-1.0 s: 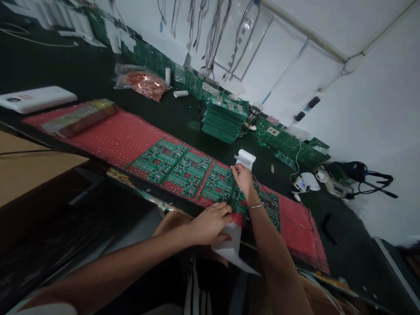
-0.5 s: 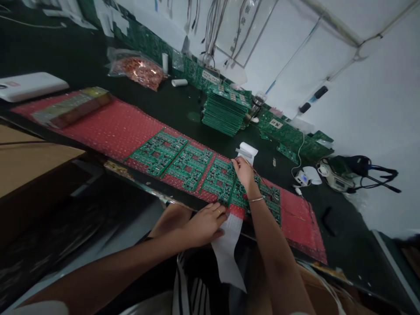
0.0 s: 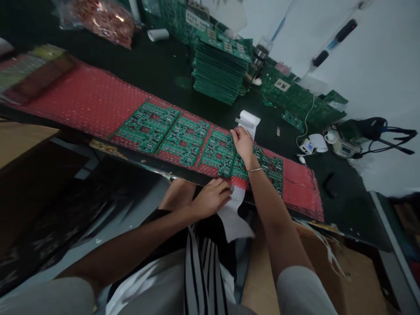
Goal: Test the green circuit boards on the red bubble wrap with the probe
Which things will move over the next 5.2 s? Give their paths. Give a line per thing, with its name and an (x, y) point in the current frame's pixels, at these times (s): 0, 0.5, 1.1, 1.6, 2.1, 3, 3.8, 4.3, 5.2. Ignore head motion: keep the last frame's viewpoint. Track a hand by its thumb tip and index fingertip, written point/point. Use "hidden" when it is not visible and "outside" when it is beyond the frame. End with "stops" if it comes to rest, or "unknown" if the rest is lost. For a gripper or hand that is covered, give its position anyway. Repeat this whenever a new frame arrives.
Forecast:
thin test probe: (245, 137) (245, 136) (244, 135) (245, 136) (246, 150) (242, 157) (240, 156) (242, 158) (244, 157)
left hand: (231, 197)/(231, 194) (229, 201)/(231, 200) (225, 141)/(227, 145) (228, 141)/(229, 141) (224, 147)/(230, 149) (228, 196)/(229, 197) (234, 198)/(234, 196) (233, 199)/(233, 200) (230, 189)/(232, 191)
right hand: (232, 129)/(233, 134) (232, 129)/(232, 134) (232, 130)/(231, 134) (232, 130)/(231, 135) (233, 146)/(234, 151) (226, 156)/(226, 160) (225, 156)/(225, 158) (225, 156)/(225, 158) (230, 154)/(229, 157)

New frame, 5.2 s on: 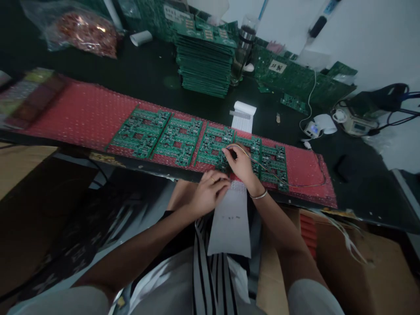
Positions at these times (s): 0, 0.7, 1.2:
thin test probe: (240, 151) (239, 150) (234, 144)
left hand: (228, 185)/(230, 186) (218, 164)/(219, 166) (218, 174)/(222, 169)
right hand: (224, 149)/(225, 153) (223, 149)/(224, 154) (217, 147)/(215, 149)

